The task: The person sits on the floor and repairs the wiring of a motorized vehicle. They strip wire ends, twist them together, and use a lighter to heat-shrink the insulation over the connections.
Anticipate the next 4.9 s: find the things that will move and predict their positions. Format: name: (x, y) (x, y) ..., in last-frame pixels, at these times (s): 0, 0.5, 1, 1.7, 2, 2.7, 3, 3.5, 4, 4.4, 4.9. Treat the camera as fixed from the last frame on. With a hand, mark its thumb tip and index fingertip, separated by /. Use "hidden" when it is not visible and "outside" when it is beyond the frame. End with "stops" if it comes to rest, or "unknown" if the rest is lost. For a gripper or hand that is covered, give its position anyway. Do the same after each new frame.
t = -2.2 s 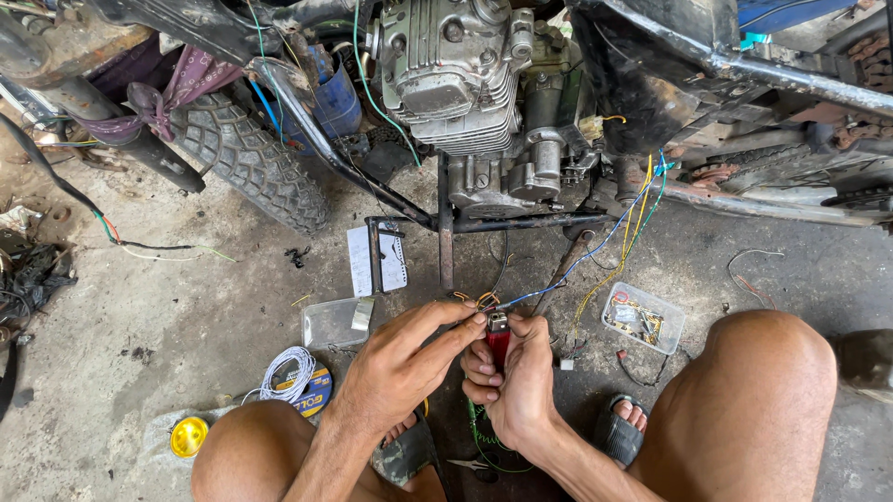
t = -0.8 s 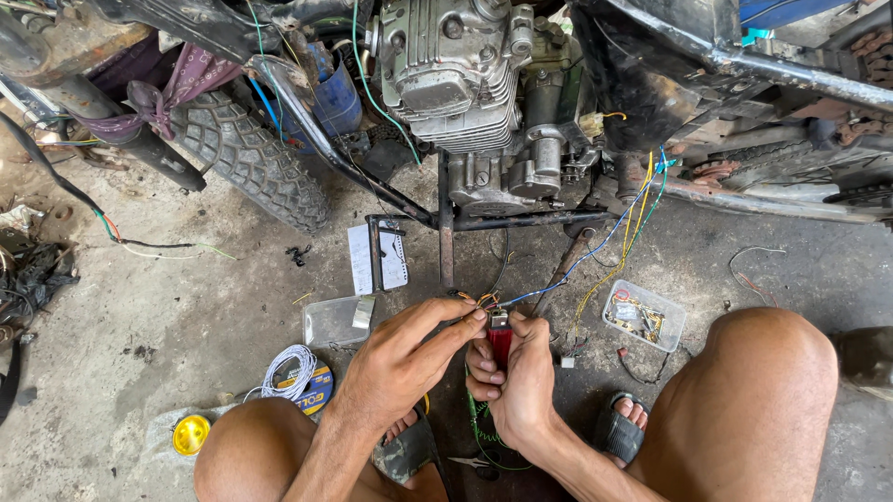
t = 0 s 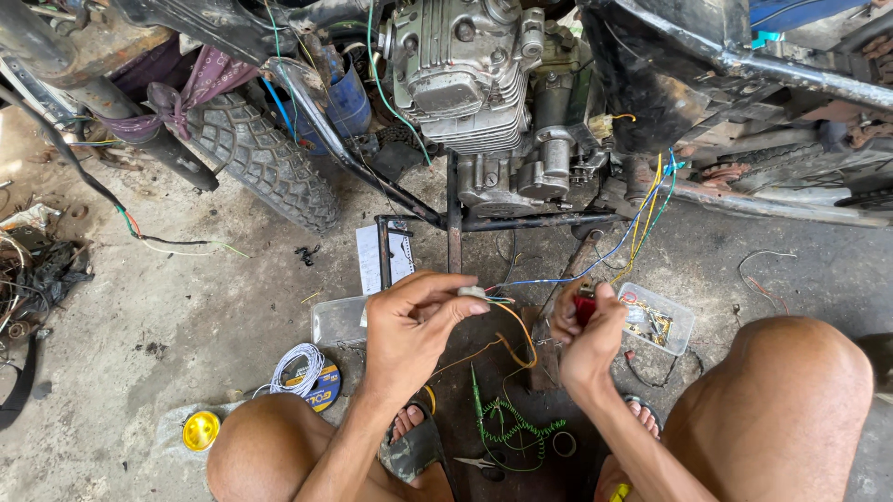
red lighter: (585, 305) (519, 306) (515, 309) (524, 317) (524, 315) (515, 316) (511, 322) (580, 314) (516, 344) (511, 342) (530, 339)
white connector with coloured wires: (473, 294) (492, 305) (491, 309) (493, 310) (491, 310) (491, 312) (490, 314) (479, 302) (497, 311) stops
left hand: (481, 303)/(474, 281) (496, 307)/(497, 292) (494, 309)/(497, 297) (492, 305)/(497, 297) (493, 305)/(496, 298) (491, 304)/(495, 299) (491, 307)/(495, 301) (491, 314)/(483, 291) (487, 339)/(499, 323) (484, 352)/(494, 329) (487, 344)/(497, 325)
right hand: (609, 284)/(572, 306) (533, 298)/(504, 308) (531, 313)/(488, 316) (544, 314)/(503, 315) (543, 314)/(503, 317) (532, 316)/(496, 318) (526, 320)/(495, 323) (599, 311)/(570, 314) (530, 325)/(515, 360) (526, 322)/(507, 357) (544, 318)/(520, 353)

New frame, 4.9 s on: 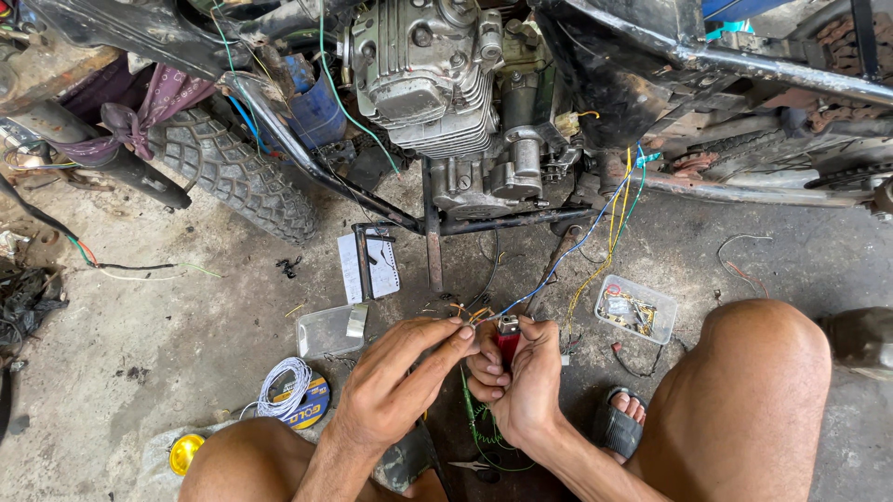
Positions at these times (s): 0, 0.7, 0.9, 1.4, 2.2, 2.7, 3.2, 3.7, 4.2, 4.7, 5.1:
red lighter: (508, 342) (502, 310) (496, 318) (507, 318) (505, 314) (514, 359) (511, 362) (504, 368) (505, 364) (577, 371) (557, 357)
white connector with coloured wires: (465, 323) (463, 318) (460, 327) (461, 332) (463, 332) (469, 332) (484, 350) (489, 354) (488, 354) (458, 330) (476, 334)
left hand: (459, 353)/(468, 333) (459, 323)/(459, 306) (455, 328)/(459, 320) (456, 328)/(460, 326) (459, 330)/(463, 325) (475, 350)/(473, 341) (474, 393)/(488, 369) (476, 396)/(490, 368) (478, 394)/(491, 369) (473, 343)/(460, 324) (486, 343)/(481, 326)
right hand: (521, 320)/(499, 357) (515, 303)/(487, 315) (508, 313)/(485, 332) (519, 313)/(495, 335) (522, 305)/(493, 329) (523, 329)/(508, 368) (526, 343)/(510, 381) (518, 347)/(506, 383) (519, 345)/(506, 379) (523, 348)/(542, 332) (510, 338)/(508, 325)

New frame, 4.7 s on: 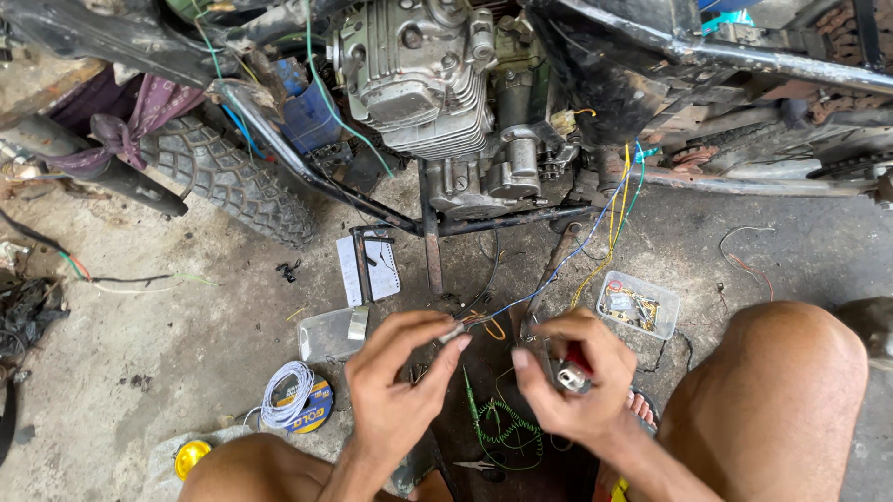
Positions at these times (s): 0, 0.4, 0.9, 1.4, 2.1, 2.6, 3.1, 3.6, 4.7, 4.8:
red lighter: (573, 371) (553, 357) (547, 355) (538, 360) (620, 337) (565, 368) (583, 355) (590, 345) (593, 349) (556, 368)
white connector with coloured wires: (452, 332) (471, 335) (468, 340) (472, 342) (466, 323) (470, 321) (446, 310) (502, 312) (478, 296) (479, 300)
left hand: (467, 345)/(453, 326) (481, 345)/(476, 328) (477, 349)/(473, 334) (481, 350)/(479, 337) (475, 332)/(474, 315) (477, 325)/(480, 315) (451, 313)/(452, 300) (505, 307)/(501, 293) (472, 284)/(486, 282) (473, 290)/(483, 283)
right hand: (518, 349)/(538, 332) (505, 339)/(502, 326) (506, 341)/(503, 332) (505, 341)/(501, 333) (560, 301)/(586, 337) (504, 346)/(508, 334) (532, 335)/(536, 331) (540, 321)/(547, 305) (549, 318)/(549, 302) (508, 342)/(511, 319)

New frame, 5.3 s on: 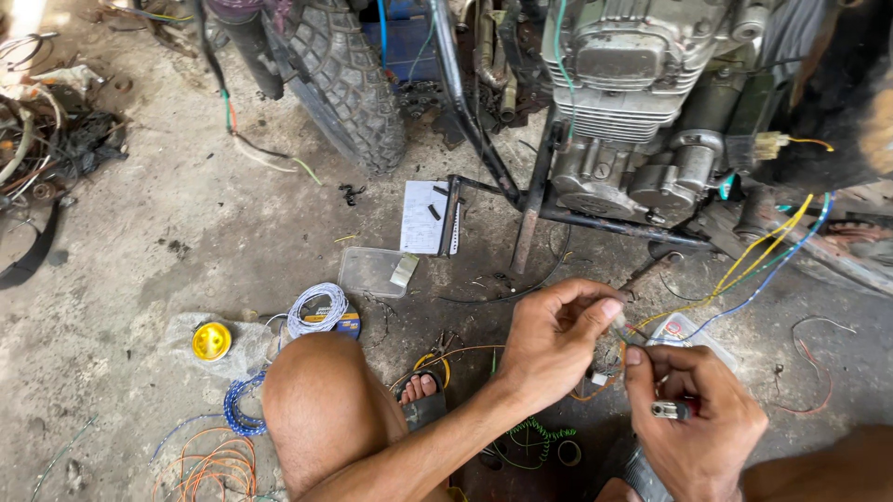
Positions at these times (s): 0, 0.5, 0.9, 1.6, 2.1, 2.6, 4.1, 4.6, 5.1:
red lighter: (677, 409) (694, 404) (676, 399) (669, 400) (675, 399) (668, 393) hidden hidden (653, 318)
white connector with coloured wires: (617, 319) (617, 316) (620, 315) (616, 313) (616, 313) (583, 279) hidden hidden (620, 254)
short green wire piece: hidden hidden hidden hidden hidden hidden hidden (277, 442) (235, 498)
left hand: (616, 305)/(626, 304) (616, 304)/(622, 302) (615, 302)/(622, 302) (610, 297)/(615, 295) (609, 299)/(617, 296) (580, 280)/(590, 268) (332, 416)/(332, 410) (285, 449)/(284, 455) (249, 489)/(243, 487)
right hand: (638, 350)/(649, 361) (664, 352)/(667, 350) (642, 331)/(649, 329) (642, 347)/(650, 352) (641, 332)/(644, 332) (642, 341)/(650, 347) unknown

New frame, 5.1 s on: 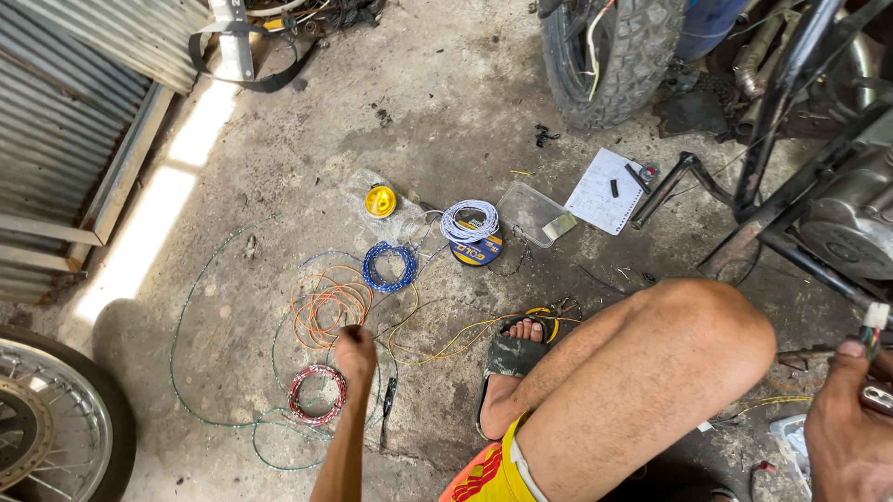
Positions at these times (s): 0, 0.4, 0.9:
white connector with coloured wires: (876, 317) outside hidden
short green wire piece: (350, 333) (316, 331) (214, 324)
left hand: (362, 334)/(358, 329) (301, 333)/(294, 325) (212, 336)/(202, 318)
right hand: (855, 342)/(862, 348) (875, 352)/(863, 358) (850, 354)/(832, 344)

